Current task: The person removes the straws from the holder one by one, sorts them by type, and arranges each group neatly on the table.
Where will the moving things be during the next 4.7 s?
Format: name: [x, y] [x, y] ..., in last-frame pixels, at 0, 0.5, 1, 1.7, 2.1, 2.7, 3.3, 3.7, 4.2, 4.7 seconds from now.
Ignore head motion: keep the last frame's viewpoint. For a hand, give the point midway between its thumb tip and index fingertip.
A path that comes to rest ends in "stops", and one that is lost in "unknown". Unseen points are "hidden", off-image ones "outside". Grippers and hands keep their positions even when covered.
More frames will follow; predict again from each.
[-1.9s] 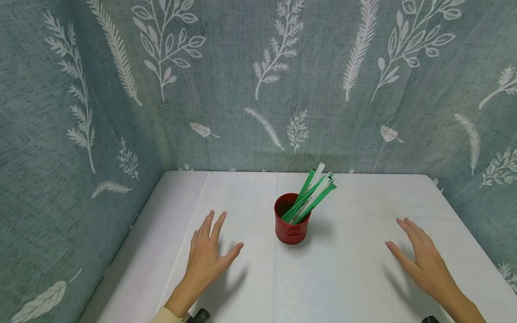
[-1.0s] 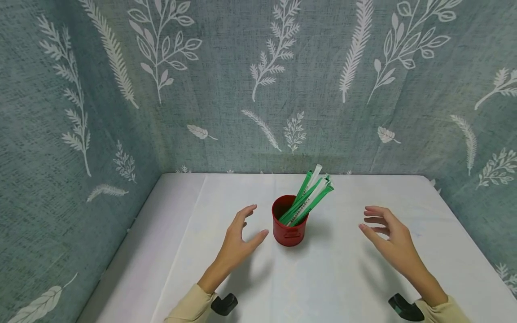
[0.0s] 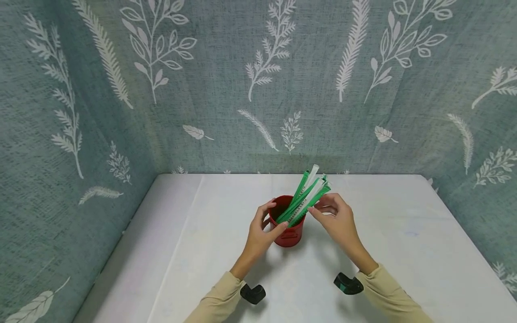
green wrapped straw: [307, 207] [306, 206] [314, 197] [329, 181] [335, 180] [336, 189] [332, 201] [327, 209] [319, 218] [312, 224]
right hand: [307, 204] [302, 203] [312, 189] [329, 167] [339, 158] [335, 164] [328, 173] [321, 181] [313, 191] [306, 200]

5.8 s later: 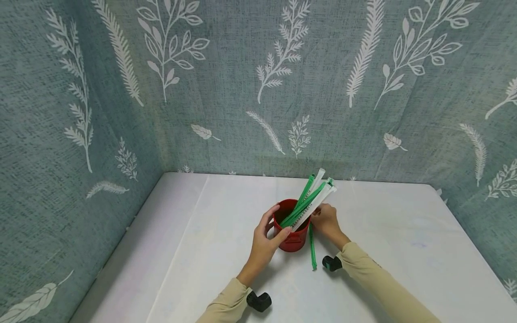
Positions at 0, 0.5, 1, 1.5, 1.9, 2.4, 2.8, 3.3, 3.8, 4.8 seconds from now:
right hand: [306, 215] [306, 213] [321, 198] [333, 185] [340, 178] [325, 175] [314, 177] [312, 176] [307, 177] [301, 179]

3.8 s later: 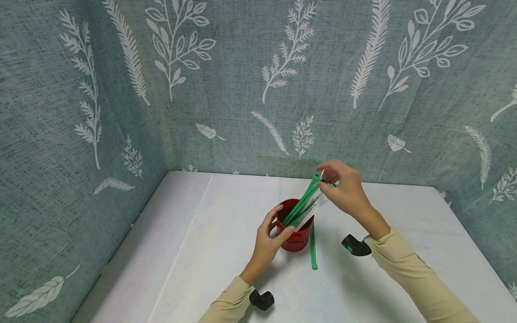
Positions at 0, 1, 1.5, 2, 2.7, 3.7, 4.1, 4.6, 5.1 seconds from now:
green wrapped straw: hidden hidden hidden hidden hidden hidden [310, 203] [325, 191] [341, 186]
right hand: [311, 177] [304, 179] [305, 203] [303, 200] [302, 207] [292, 221] [304, 203] [324, 185] [339, 174]

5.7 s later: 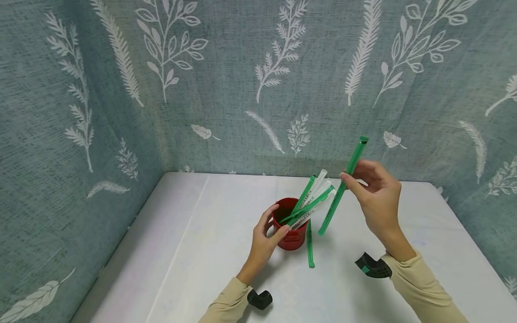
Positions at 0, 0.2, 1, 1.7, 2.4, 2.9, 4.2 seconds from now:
green wrapped straw: [343, 186] [345, 188] [344, 201] [338, 218] [334, 226] [330, 230] [327, 234]
right hand: [339, 171] [340, 172] [341, 180] [332, 192] [324, 200] [323, 201] [315, 210]

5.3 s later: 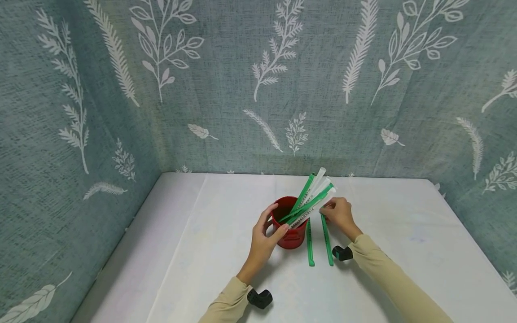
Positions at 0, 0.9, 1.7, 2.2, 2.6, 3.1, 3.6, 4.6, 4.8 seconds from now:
green wrapped straw: [308, 205] [308, 205] [308, 205] [308, 205] [305, 202] [305, 201] [305, 198] [317, 191] [322, 188]
right hand: [315, 209] [319, 208] [312, 209] [307, 198] [297, 201] [292, 201] [297, 195] [322, 177] [329, 173]

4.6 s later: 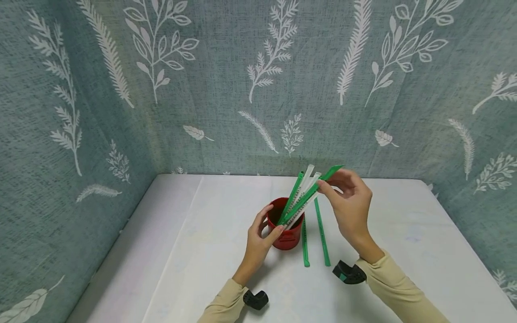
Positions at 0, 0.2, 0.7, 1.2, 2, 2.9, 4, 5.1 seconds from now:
green wrapped straw: [312, 192] [317, 189] [331, 187] [343, 191] [341, 214] [340, 222] [336, 228] [332, 228]
right hand: [317, 178] [324, 175] [339, 171] [348, 171] [336, 184] [329, 191] [324, 199] [319, 203]

